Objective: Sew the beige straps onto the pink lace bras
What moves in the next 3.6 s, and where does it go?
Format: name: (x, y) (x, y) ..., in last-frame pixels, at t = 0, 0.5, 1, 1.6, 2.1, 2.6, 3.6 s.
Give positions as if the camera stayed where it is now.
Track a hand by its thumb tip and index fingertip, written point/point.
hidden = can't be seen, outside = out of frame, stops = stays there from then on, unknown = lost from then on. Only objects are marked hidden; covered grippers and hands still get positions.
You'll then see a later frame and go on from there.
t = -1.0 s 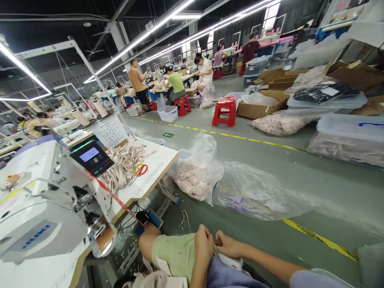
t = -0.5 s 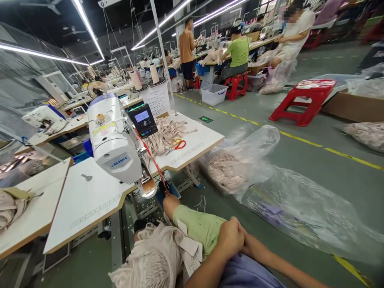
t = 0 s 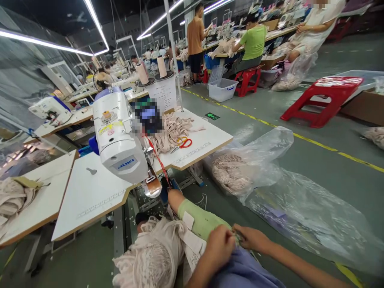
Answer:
pink lace bra: hidden (159, 255) (158, 249) (149, 247) (205, 241) (193, 211) (187, 209)
stack of pink lace bras: (153, 256) (148, 270) (147, 264) (136, 265) (141, 239) stops
left hand: (225, 237)/(228, 238) outside (136, 272)/(125, 274) outside (173, 217)/(174, 219) (181, 211)/(184, 220) (181, 215)/(185, 226)
right hand: (242, 242)/(237, 236) (178, 249)/(169, 229) (169, 248)/(167, 235) (154, 260)/(145, 231) (186, 244)/(198, 246) (167, 128)/(164, 125) (191, 187)/(194, 188)

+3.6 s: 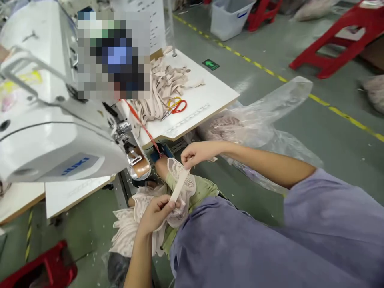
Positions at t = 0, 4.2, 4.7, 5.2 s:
pink lace bra: (180, 190) (143, 208) (140, 215) (145, 204)
left hand: (174, 199)/(178, 206) (140, 179)/(144, 169) stops

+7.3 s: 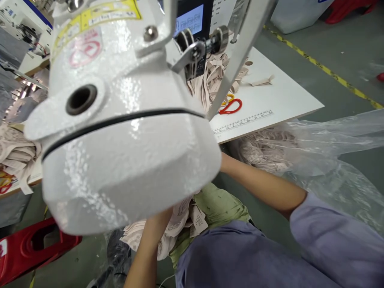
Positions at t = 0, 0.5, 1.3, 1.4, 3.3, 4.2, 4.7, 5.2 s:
pink lace bra: (180, 214) (184, 202) (183, 192) (185, 192) hidden (263, 205) (263, 200) (273, 172)
beige strap: hidden hidden hidden hidden hidden (340, 178) outside (381, 197)

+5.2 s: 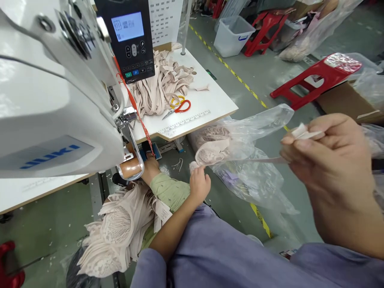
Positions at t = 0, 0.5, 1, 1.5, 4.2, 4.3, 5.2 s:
pink lace bra: (207, 155) (218, 152) (195, 167) (194, 180) (167, 188) (166, 190) (145, 207)
beige strap: (255, 161) (262, 184) (275, 167) (266, 133) hidden hidden (150, 189)
left hand: (209, 175)/(205, 166) (219, 163)/(225, 156) (225, 183)/(220, 176) (169, 196)/(169, 201) unknown
right hand: (295, 137)/(305, 134) (340, 230)/outside unknown

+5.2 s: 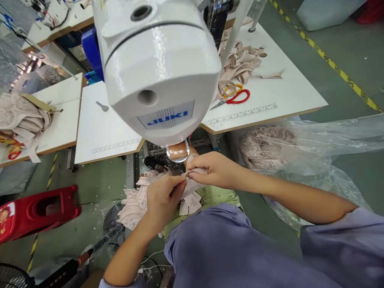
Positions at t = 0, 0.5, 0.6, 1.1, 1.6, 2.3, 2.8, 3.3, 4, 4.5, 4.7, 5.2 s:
pink lace bra: (189, 186) (191, 184) (190, 186) (190, 165) (185, 166) (193, 162) (195, 160) (198, 158) (190, 158) (190, 200) (176, 200) (190, 187)
beige strap: (196, 171) (196, 175) (196, 175) (184, 148) hidden hidden hidden hidden (178, 156) (174, 177) (160, 173) (165, 173)
left hand: (182, 182)/(184, 180) (183, 179)/(186, 173) (182, 178)/(186, 180) (170, 162)/(175, 156) (167, 163)/(174, 155) (174, 159)/(177, 152) (172, 159)/(177, 149) (176, 160)/(180, 150) (170, 162)/(165, 158) (166, 181)/(173, 186) (153, 186)/(158, 191) (165, 174)/(168, 178)
right hand: (191, 174)/(188, 178) (191, 179)/(188, 182) (190, 179)/(187, 181) (183, 149)/(186, 156) (185, 152)/(178, 147) (189, 146)/(181, 141) (186, 140)/(174, 135) (189, 139)/(175, 133) (189, 146)/(184, 132) (181, 201)/(188, 202) (162, 179)/(156, 177) (172, 185)/(171, 184)

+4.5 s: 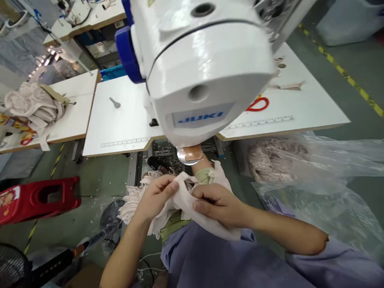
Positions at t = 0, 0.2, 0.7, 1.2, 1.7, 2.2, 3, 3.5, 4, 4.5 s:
pink lace bra: (201, 204) (184, 202) (198, 191) (206, 191) (210, 190) (214, 190) (200, 193) (196, 194) (194, 195) (198, 189)
beige strap: (185, 178) (170, 173) (173, 173) (178, 168) (188, 171) (192, 170) (185, 170) (185, 173) (181, 170) (172, 166)
red and yellow scissors: (254, 105) (254, 105) (254, 105) (254, 105) (256, 96) (239, 122) (211, 187) (213, 191) (199, 190) (233, 161)
left hand: (178, 182)/(182, 187) (163, 185)/(166, 190) (173, 175)/(175, 179) (179, 176)/(184, 177) (189, 178)/(188, 186) (191, 177)/(192, 181) (185, 176)/(191, 178) (181, 175)/(182, 184) (181, 177)/(183, 183) (173, 178)/(175, 173)
right hand: (192, 204)/(198, 206) (172, 179)/(165, 177) (179, 187)/(177, 185) (183, 177)/(180, 175) (267, 99)/(261, 87) (244, 122)/(233, 112) (216, 196)/(207, 182) (219, 198)/(211, 183) (206, 196)/(198, 183) (237, 164)/(234, 155)

